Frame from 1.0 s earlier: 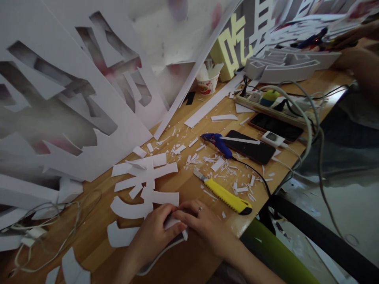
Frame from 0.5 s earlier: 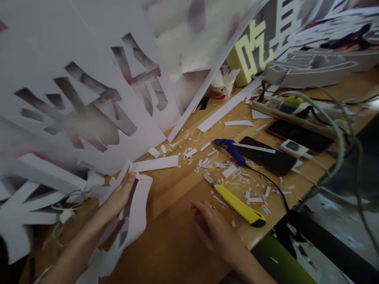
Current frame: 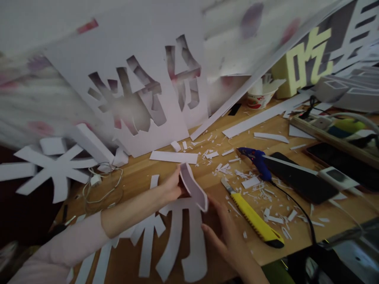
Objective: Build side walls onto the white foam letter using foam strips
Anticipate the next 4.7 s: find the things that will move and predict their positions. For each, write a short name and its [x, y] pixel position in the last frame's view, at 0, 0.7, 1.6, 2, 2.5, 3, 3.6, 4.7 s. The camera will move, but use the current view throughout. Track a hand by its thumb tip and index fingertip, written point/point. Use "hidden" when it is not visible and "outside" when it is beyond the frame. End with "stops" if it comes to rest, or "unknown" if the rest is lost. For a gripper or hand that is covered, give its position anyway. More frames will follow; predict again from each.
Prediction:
white foam letter 粉 with partial side walls: [168, 217] [158, 221] [158, 229] [161, 221] [158, 215] [167, 203] [170, 200] [172, 200]
left hand: [181, 165]/[191, 172] [180, 182]/[180, 188] [181, 209]/[192, 203] [181, 207]/[195, 196] [180, 190]/[190, 191] [182, 189]/[187, 193] [187, 187]/[183, 193] [164, 197]/[172, 188]
right hand: [205, 222]/[208, 198] [228, 225]/[227, 214] [218, 233]/[223, 230] [247, 212]/[249, 206] [195, 223]/[204, 209] [176, 223]/[178, 217] [173, 224]/[181, 210] unknown

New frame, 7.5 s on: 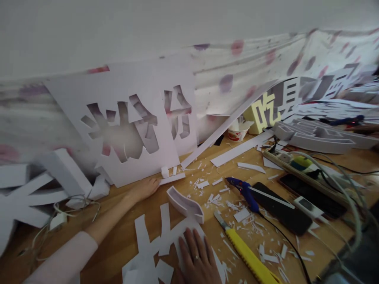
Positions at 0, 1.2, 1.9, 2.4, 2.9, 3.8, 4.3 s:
white foam strip: [169, 180] [150, 199] [155, 198] [154, 201] [155, 199] [155, 196] [155, 196]
left hand: [161, 191]/[161, 184] [152, 194]/[146, 191] [158, 195]/[153, 192] [159, 196]/[155, 193] unknown
right hand: [176, 260]/[178, 239] [178, 267]/[179, 240] stops

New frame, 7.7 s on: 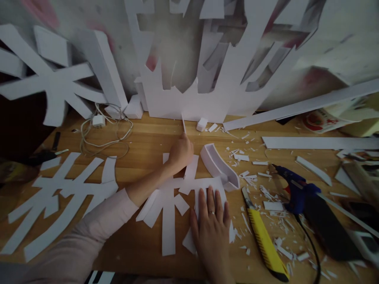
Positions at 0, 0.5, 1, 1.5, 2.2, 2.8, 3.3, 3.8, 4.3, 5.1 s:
white foam letter 粉 with partial side walls: [185, 188] [185, 188] [185, 188] [185, 188] [185, 188] [185, 188] [191, 196] [185, 197] [163, 188] [159, 196]
white foam strip: [185, 139] [186, 139] [187, 145] [190, 148] [192, 150] [192, 149] [196, 152] [195, 155] [196, 154] [197, 163]
yellow utility knife: [264, 237] [264, 237] [264, 237] [256, 223] [281, 264] [255, 249] [256, 193] [248, 195] [217, 209] [234, 203]
left hand: [188, 142]/[188, 143] [193, 147]/[189, 142] [195, 147]/[190, 141] [195, 147]/[191, 148] [194, 164]/[189, 168] [191, 164]/[188, 168] [192, 168]/[190, 173] [195, 175]/[189, 174] [187, 171]/[186, 163] [181, 171]/[178, 174]
right hand: [195, 209]/[201, 190] [194, 209]/[201, 190] [223, 231]/[221, 217] [261, 237]/[264, 226] [284, 268]/[272, 247] [251, 251]/[242, 227] [240, 195]/[250, 200] [234, 199]/[242, 203] [200, 212]/[209, 213] [224, 204]/[225, 203]

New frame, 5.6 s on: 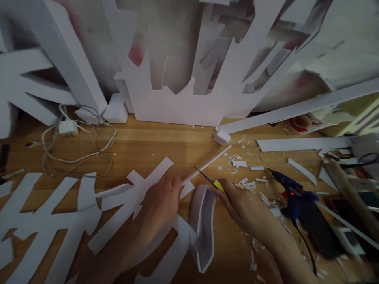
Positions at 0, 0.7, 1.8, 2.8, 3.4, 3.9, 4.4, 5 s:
white foam strip: [195, 174] [198, 176] [197, 177] [198, 177] [197, 176] [195, 174] [202, 170] [177, 214]
yellow utility knife: [219, 186] [214, 184] [212, 190] [211, 185] [205, 183] [203, 182] [200, 180] [254, 214]
left hand: [178, 184]/[177, 190] [183, 192]/[177, 193] [184, 197]/[176, 194] [184, 196]/[176, 193] [184, 196]/[174, 194] [183, 187]/[174, 194] [184, 181]/[177, 189] [204, 213]/[187, 188]
right hand: [216, 189]/[216, 189] [214, 185]/[212, 188] [213, 190]/[209, 192] [207, 185]/[216, 189] [202, 184]/[210, 185] [200, 181]/[209, 186] [204, 179]/[212, 189] [232, 219]/[235, 207]

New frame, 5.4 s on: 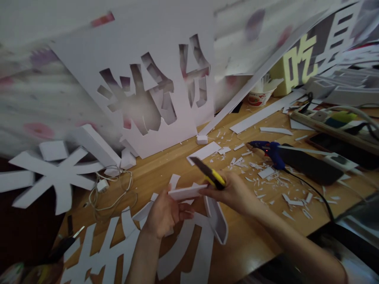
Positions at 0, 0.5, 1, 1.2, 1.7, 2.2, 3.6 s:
white foam strip: [187, 192] [182, 182] [181, 188] [180, 190] [181, 196] [178, 195] [182, 194]
yellow utility knife: [214, 177] [211, 178] [190, 174] [182, 175] [186, 184] [181, 182] [174, 184]
left hand: [176, 185]/[188, 191] [187, 180]/[181, 170] [186, 186]/[188, 183] [185, 187]/[186, 190] [167, 212]/[169, 205] [191, 226]/[171, 201] [189, 226]/[176, 203]
right hand: [200, 190]/[206, 191] [199, 188]/[201, 186] [186, 186]/[185, 182] [182, 187]/[181, 185] [189, 191]/[189, 192] [185, 190]/[182, 191] [186, 192]/[184, 187]

